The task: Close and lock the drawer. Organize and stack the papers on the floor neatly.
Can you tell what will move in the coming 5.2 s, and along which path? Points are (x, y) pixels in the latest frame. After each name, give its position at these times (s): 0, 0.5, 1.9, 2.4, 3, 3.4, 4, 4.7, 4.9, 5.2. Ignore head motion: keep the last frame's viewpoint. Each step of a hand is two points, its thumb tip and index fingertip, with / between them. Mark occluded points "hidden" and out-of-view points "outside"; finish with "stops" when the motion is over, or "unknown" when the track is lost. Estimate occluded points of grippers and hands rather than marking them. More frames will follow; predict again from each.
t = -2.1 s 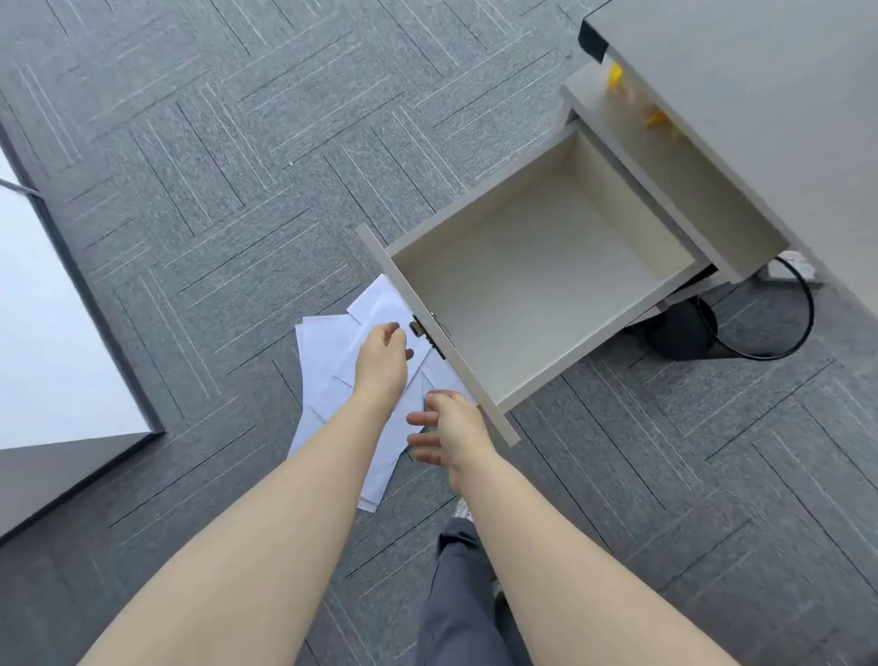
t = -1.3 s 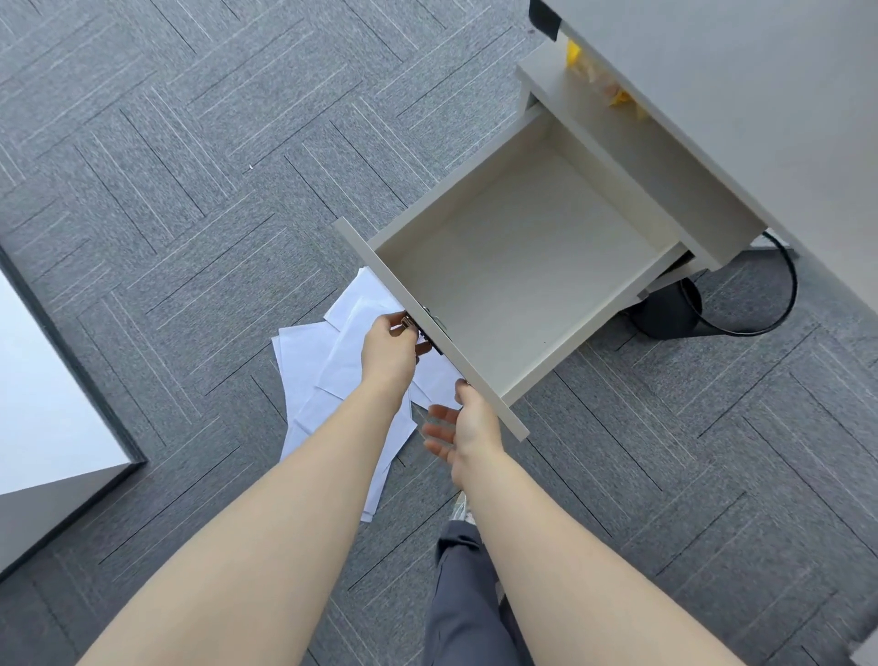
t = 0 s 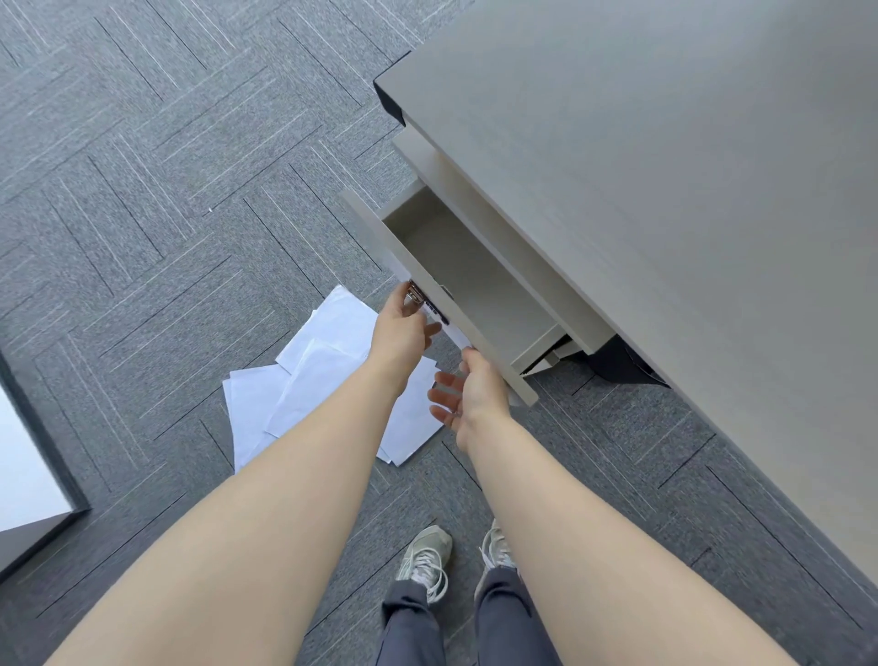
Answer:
grey cabinet drawer: (460, 286) (472, 272) (484, 262) (486, 262) (487, 262) (487, 261) (505, 255) (505, 255) hidden hidden
small metal drawer key: (413, 297) (449, 268) (465, 250) (466, 251) (467, 249) (465, 249) (457, 254) hidden hidden hidden
left hand: (415, 323)/(414, 281) (454, 297)/(444, 254) (460, 260)/(459, 242) (468, 254)/(450, 253) (456, 256)/(450, 257) (466, 248)/(458, 267) (377, 363)/(385, 376) (243, 493)/(261, 510) (249, 504)/(266, 517) (273, 483)/(286, 495)
right hand: (462, 353)/(455, 365) (498, 341)/(489, 341) (524, 333)/(507, 324) (517, 328)/(501, 317) (515, 319)/(501, 317) (515, 319)/(501, 320) (450, 340)/(443, 347) (271, 455)/(273, 463) (278, 462)/(281, 467) (304, 450)/(308, 454)

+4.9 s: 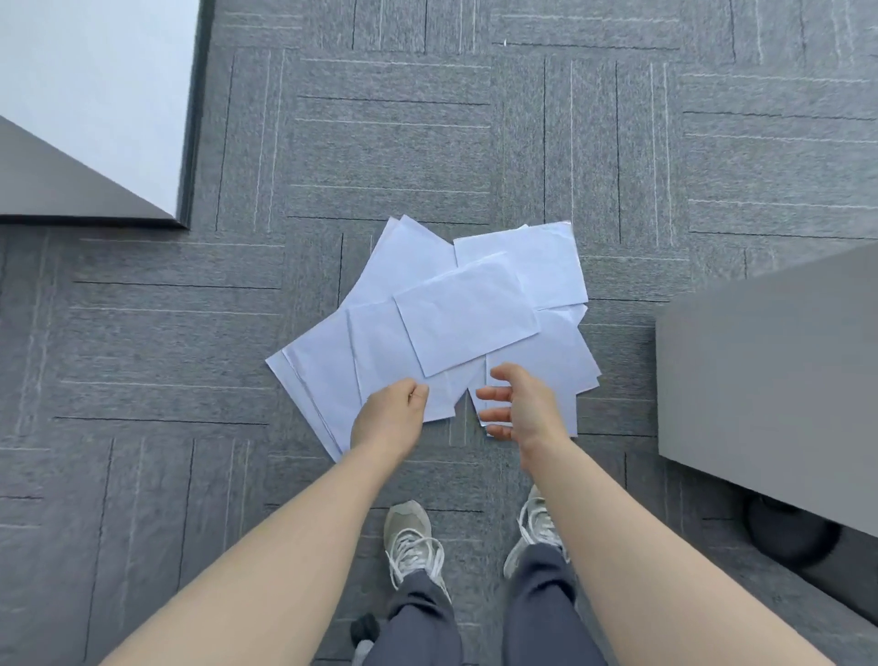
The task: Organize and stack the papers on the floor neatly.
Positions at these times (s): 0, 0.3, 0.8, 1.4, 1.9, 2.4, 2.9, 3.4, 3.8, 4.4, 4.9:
stack of white papers: (466, 314) (466, 314) (466, 314) (474, 314) (446, 309) (412, 354) (398, 360) (362, 373) (346, 380) (349, 367) (413, 313)
left hand: (418, 383)/(416, 407) (410, 366)/(410, 387) (421, 331)/(411, 320) (425, 301)/(412, 282) (388, 325)/(385, 328) (376, 390)/(371, 392) (369, 390)/(360, 379) (340, 415)/(333, 416) (319, 409)/(298, 413) (331, 398)/(325, 397) (374, 320)/(371, 315)
right hand: (499, 373)/(487, 376) (473, 364)/(467, 369) (470, 365)/(470, 368) (471, 341)/(473, 352) (465, 339)/(470, 345) (449, 362)/(449, 364) (430, 360)/(429, 357) (401, 362)/(401, 364) (381, 370)/(378, 364) (386, 364)/(376, 357) (442, 326)/(439, 320)

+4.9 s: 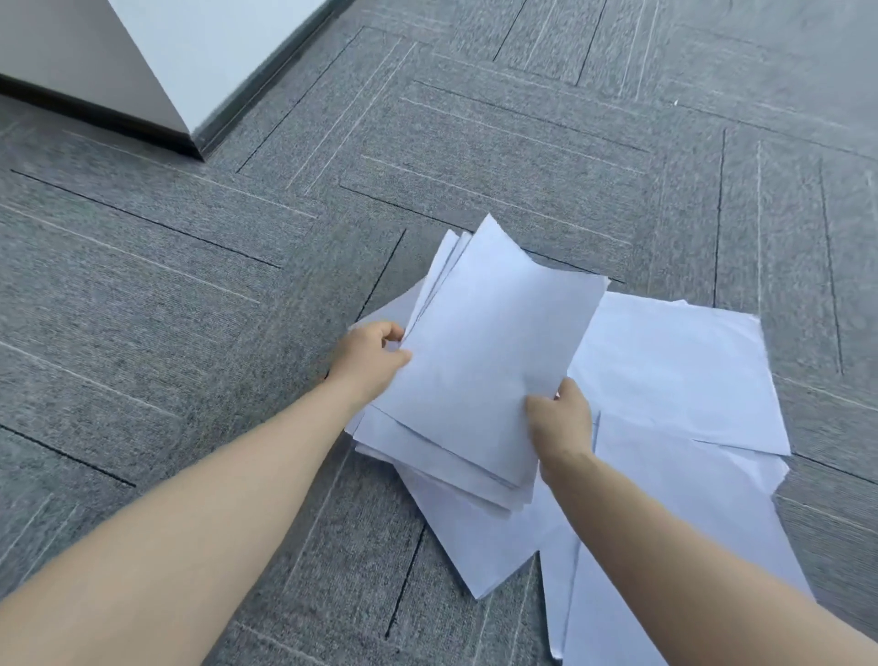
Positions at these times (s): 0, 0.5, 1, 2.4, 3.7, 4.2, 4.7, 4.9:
stack of white papers: (480, 364) (477, 356) (459, 358) (437, 436) (476, 406) (485, 411) (477, 412) (476, 410)
few white paper sheets: (679, 508) (679, 508) (679, 508) (679, 589) (657, 412) (660, 402) (643, 410) (642, 410)
left hand: (408, 354)/(405, 345) (400, 332)/(405, 325) (380, 350)/(377, 347) (381, 451)/(385, 434) (425, 420)/(433, 406) (434, 420)/(439, 404) (427, 422)/(433, 406) (430, 422)/(430, 406)
right hand: (529, 402)/(525, 391) (515, 416)/(523, 406) (507, 399)/(508, 387) (619, 464)/(646, 437) (722, 391)/(790, 401) (703, 391)/(725, 400) (679, 384)/(739, 364) (683, 380)/(744, 367)

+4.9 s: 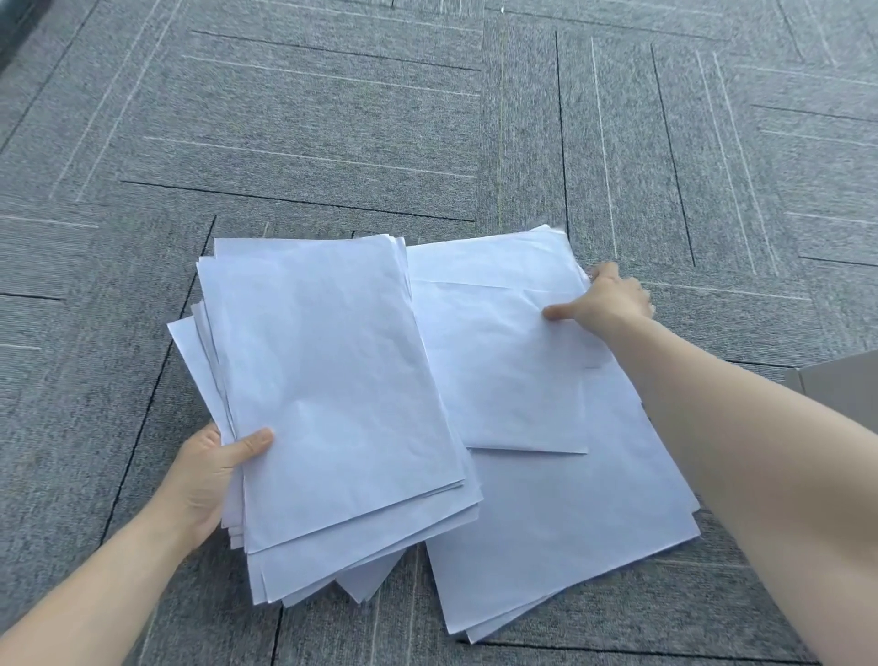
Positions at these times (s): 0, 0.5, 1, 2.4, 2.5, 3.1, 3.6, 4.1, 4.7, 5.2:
stack of white papers: (332, 402) (323, 406) (299, 425) (324, 417) (316, 415) (296, 424) (287, 410) (322, 415) stops
few white paper sheets: (501, 354) (486, 346) (527, 223) hidden hidden hidden hidden hidden hidden hidden
bundle of white paper sheets: (417, 361) (417, 361) (417, 361) (417, 361) (417, 361) (433, 359) (460, 378) (533, 437) (524, 435) (514, 438)
left hand: (272, 433)/(278, 412) (264, 440)/(269, 418) (252, 467)/(244, 455) (297, 476)/(285, 463) (288, 472)/(279, 456) (255, 482)/(252, 457) (253, 469)/(251, 442) (286, 470)/(288, 446) stops
right hand: (545, 309)/(602, 281) (544, 303)/(548, 303) (597, 261)/(622, 249) (386, 456)/(394, 532) (428, 416)/(432, 489) (459, 380)/(496, 343) (503, 389)/(508, 389) (604, 435)/(627, 402) (565, 413)/(631, 401) (540, 422)/(570, 428)

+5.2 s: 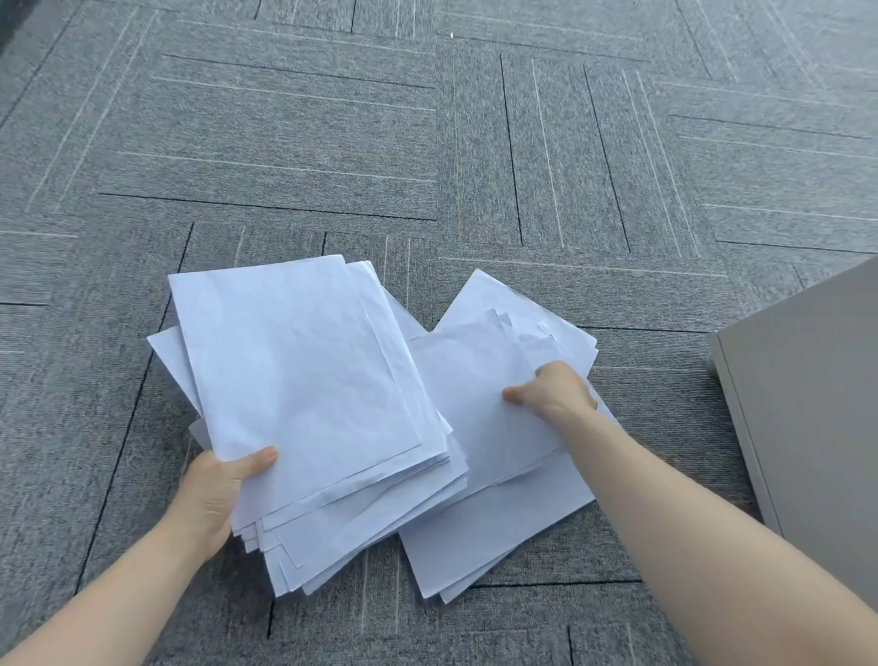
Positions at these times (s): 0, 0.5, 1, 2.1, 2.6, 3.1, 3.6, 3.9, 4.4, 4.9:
stack of white papers: (307, 401) (302, 396) (298, 394) (295, 399) (306, 402) (312, 425) (327, 388) (323, 394) (294, 405) (269, 427)
bundle of white paper sheets: (483, 409) (499, 415) (490, 399) (495, 350) (527, 213) (422, 281) hidden hidden hidden hidden
single white paper sheet: (403, 319) (403, 319) (403, 319) (403, 319) (403, 319) (403, 319) (403, 319) (403, 319) (406, 358) (384, 354)
left hand: (275, 451)/(275, 433) (275, 444)/(273, 425) (270, 444)/(266, 422) (267, 449)/(260, 426) (273, 450)/(268, 427) (277, 437)/(280, 425) (258, 401)/(272, 407) (285, 440)/(279, 429) (244, 461)/(241, 443) (211, 489)/(208, 469)
right hand: (504, 392)/(530, 396) (536, 391)/(587, 369) (545, 351)/(560, 351) (573, 297)/(566, 295) (605, 229)/(609, 230) (486, 327)/(491, 321) (387, 435)/(403, 441) (373, 456)/(384, 463) (451, 358)/(466, 342) (411, 367)/(444, 350)

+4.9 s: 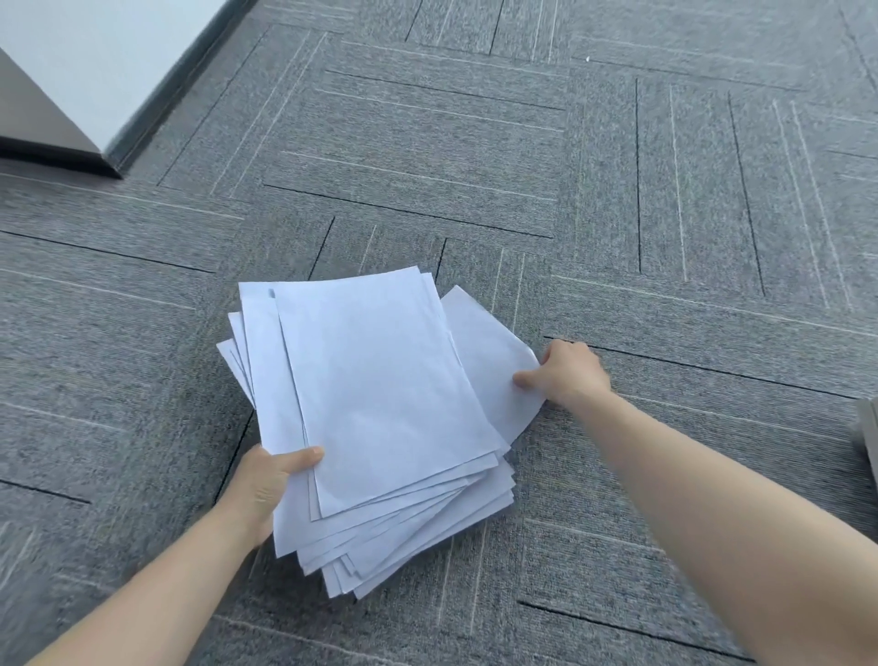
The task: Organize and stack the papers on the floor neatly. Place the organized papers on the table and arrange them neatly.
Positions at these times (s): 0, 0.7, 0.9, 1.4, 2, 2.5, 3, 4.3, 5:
stack of white papers: (377, 409) (382, 404) (386, 401) (383, 418) (390, 396) (437, 357) (456, 358) hidden hidden
single white paper sheet: (491, 360) (552, 231) (573, 254) (422, 356) hidden hidden hidden hidden hidden
left hand: (324, 454)/(323, 436) (334, 452)/(336, 436) (341, 448)/(340, 435) (343, 444)/(347, 431) (356, 434)/(350, 418) (383, 401)/(380, 374) (411, 389)/(400, 372) unknown
right hand: (513, 378)/(546, 366) (603, 273)/(611, 271) (575, 303)/(587, 295) (421, 449)/(425, 444) (413, 458)/(417, 492) (498, 317)/(501, 321) (508, 342)/(501, 326) unknown

